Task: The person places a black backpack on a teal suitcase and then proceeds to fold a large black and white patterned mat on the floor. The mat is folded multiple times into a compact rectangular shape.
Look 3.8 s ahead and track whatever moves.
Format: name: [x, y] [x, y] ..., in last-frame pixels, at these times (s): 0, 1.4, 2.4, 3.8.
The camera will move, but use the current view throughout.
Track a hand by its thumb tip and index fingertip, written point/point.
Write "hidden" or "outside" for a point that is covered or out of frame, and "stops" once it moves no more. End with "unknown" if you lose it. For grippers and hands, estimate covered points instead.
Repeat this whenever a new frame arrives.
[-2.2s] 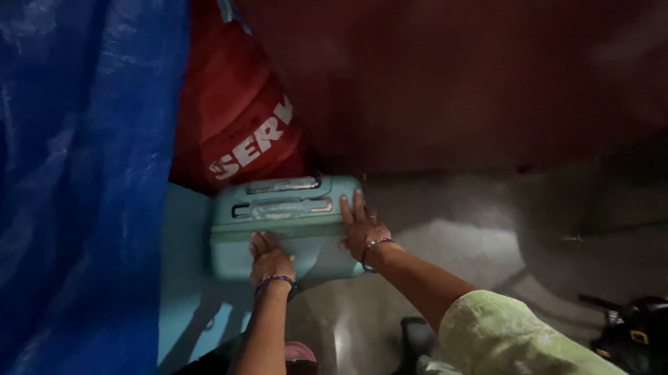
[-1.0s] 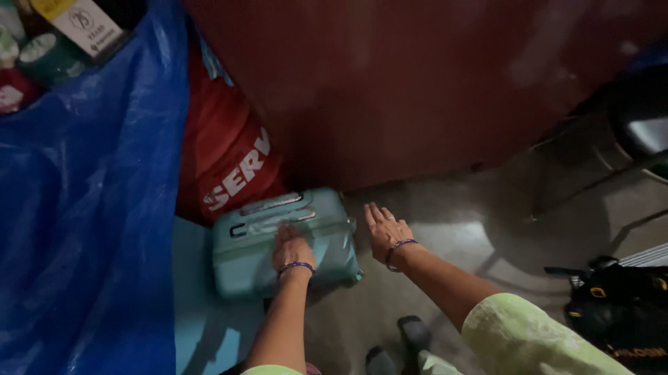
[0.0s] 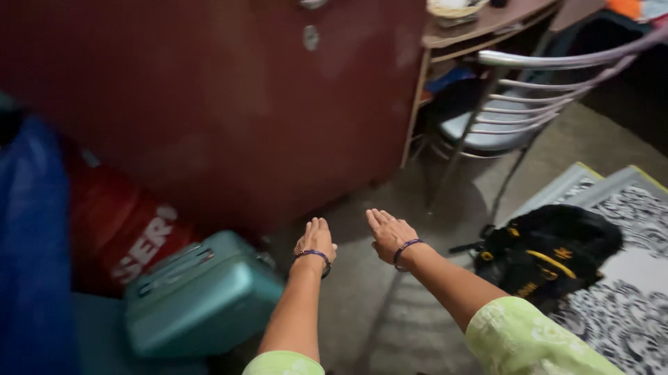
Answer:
left hand: [333, 247]/[322, 223] [602, 254]/[602, 231] outside [579, 266]/[582, 247]
right hand: [376, 246]/[371, 212] [667, 291]/outside outside [620, 277]/[620, 257]

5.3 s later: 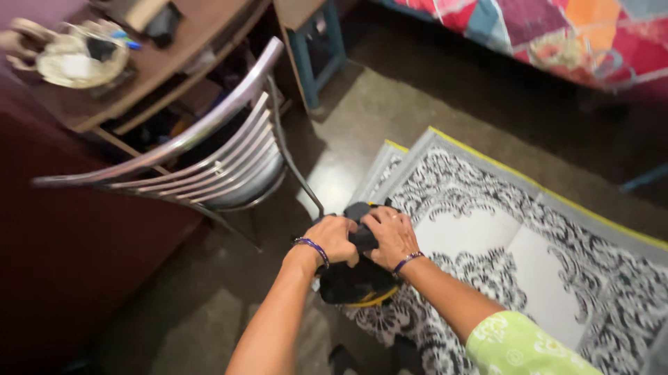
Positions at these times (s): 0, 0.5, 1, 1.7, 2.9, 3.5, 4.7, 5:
black backpack with yellow trim: [357, 267] [321, 303] [178, 351] outside hidden outside outside outside
left hand: [349, 263]/[354, 234] [286, 280]/[283, 248] outside/[54, 319] outside unknown
right hand: [368, 251]/[364, 222] [322, 244]/[310, 224] [146, 267]/[130, 241] outside unknown

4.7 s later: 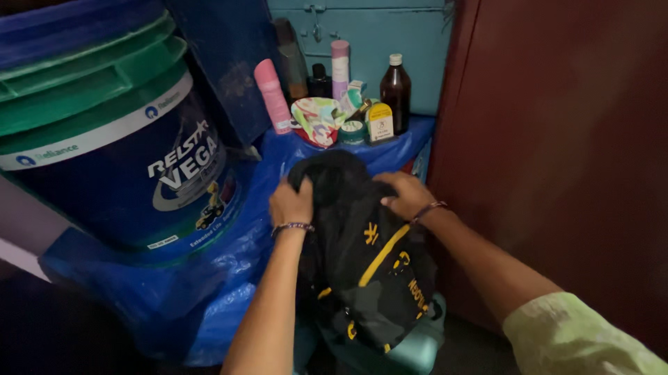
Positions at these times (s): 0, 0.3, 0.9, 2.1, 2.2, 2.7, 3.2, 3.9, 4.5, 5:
black backpack with yellow trim: [363, 255] [362, 268] [368, 260] [373, 246] [392, 236] stops
left hand: [307, 178]/[293, 181] [321, 203]/[292, 201] [423, 259]/[428, 228] [460, 293]/[459, 265] [478, 302]/[477, 278] [496, 357]/[499, 333] [480, 359]/[488, 334] [475, 353]/[482, 324] [478, 347]/[481, 320] [535, 334]/[546, 306]
right hand: [384, 201]/[376, 180] [387, 242]/[376, 201] [445, 296]/[442, 263] outside/[542, 356] outside/[550, 363] outside [497, 373]/[502, 347] [490, 368]/[495, 337] [504, 367]/[496, 327] [578, 363]/[559, 317]

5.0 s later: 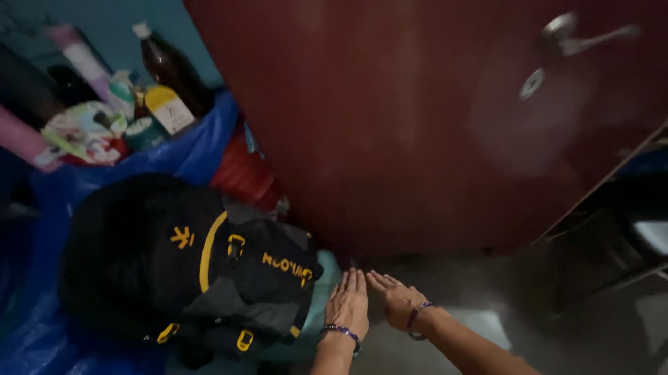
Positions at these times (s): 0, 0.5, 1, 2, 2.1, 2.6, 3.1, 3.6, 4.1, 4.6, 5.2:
left hand: [355, 304]/[356, 270] [451, 236]/[464, 194] [551, 144]/[588, 86] [658, 128]/outside outside outside outside unknown
right hand: [392, 311]/[370, 275] [513, 235]/[489, 188] [627, 129]/[632, 67] outside outside outside outside unknown

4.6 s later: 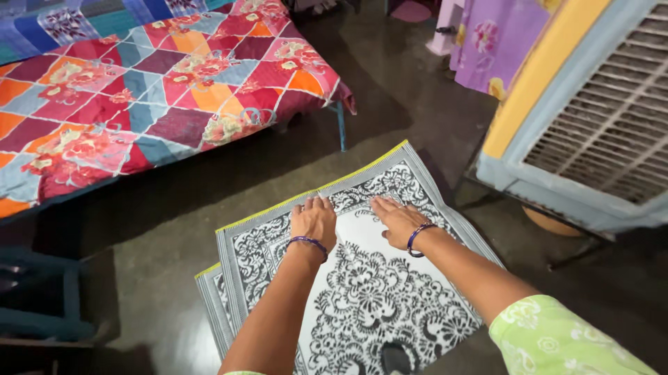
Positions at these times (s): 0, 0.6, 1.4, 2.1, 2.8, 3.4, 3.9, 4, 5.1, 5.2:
black and white patterned mat: [365, 286] [365, 286] [365, 286] [365, 286] [360, 275] [362, 278] [364, 282] [363, 284] [385, 337] [395, 348]
left hand: [325, 221]/[321, 199] [311, 173]/[308, 159] [301, 166]/[302, 159] [311, 196]/[311, 194] [316, 202]/[318, 202] [318, 212]/[321, 211] [318, 224]/[320, 225] [319, 227]/[321, 228] [340, 316]/[334, 308] [354, 336]/[346, 326]
right hand: [385, 235]/[374, 200] [357, 184]/[347, 161] [336, 170]/[330, 156] [338, 190]/[334, 182] [345, 197]/[336, 187] [344, 199]/[336, 195] [358, 206]/[352, 206] [359, 207]/[356, 209] [395, 265]/[395, 259] [412, 277]/[409, 272]

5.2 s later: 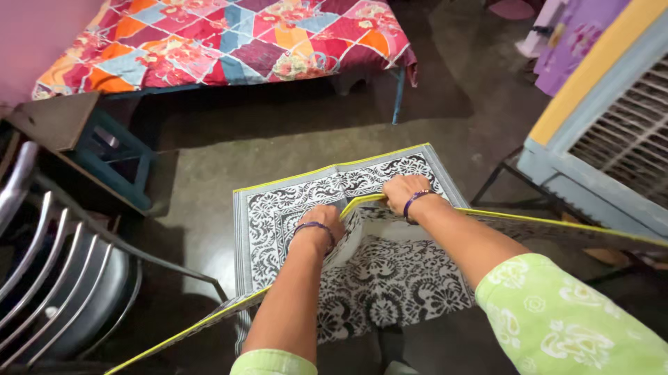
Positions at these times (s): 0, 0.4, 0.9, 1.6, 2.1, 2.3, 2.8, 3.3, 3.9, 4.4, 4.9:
black and white patterned mat: [371, 276] [391, 357] outside outside outside outside outside outside outside outside outside
left hand: [335, 223]/[333, 220] [380, 280]/[374, 274] [527, 332]/[506, 326] outside outside outside outside outside outside outside outside
right hand: [394, 201]/[394, 199] [434, 250]/[433, 240] [576, 315]/[552, 287] outside outside unknown

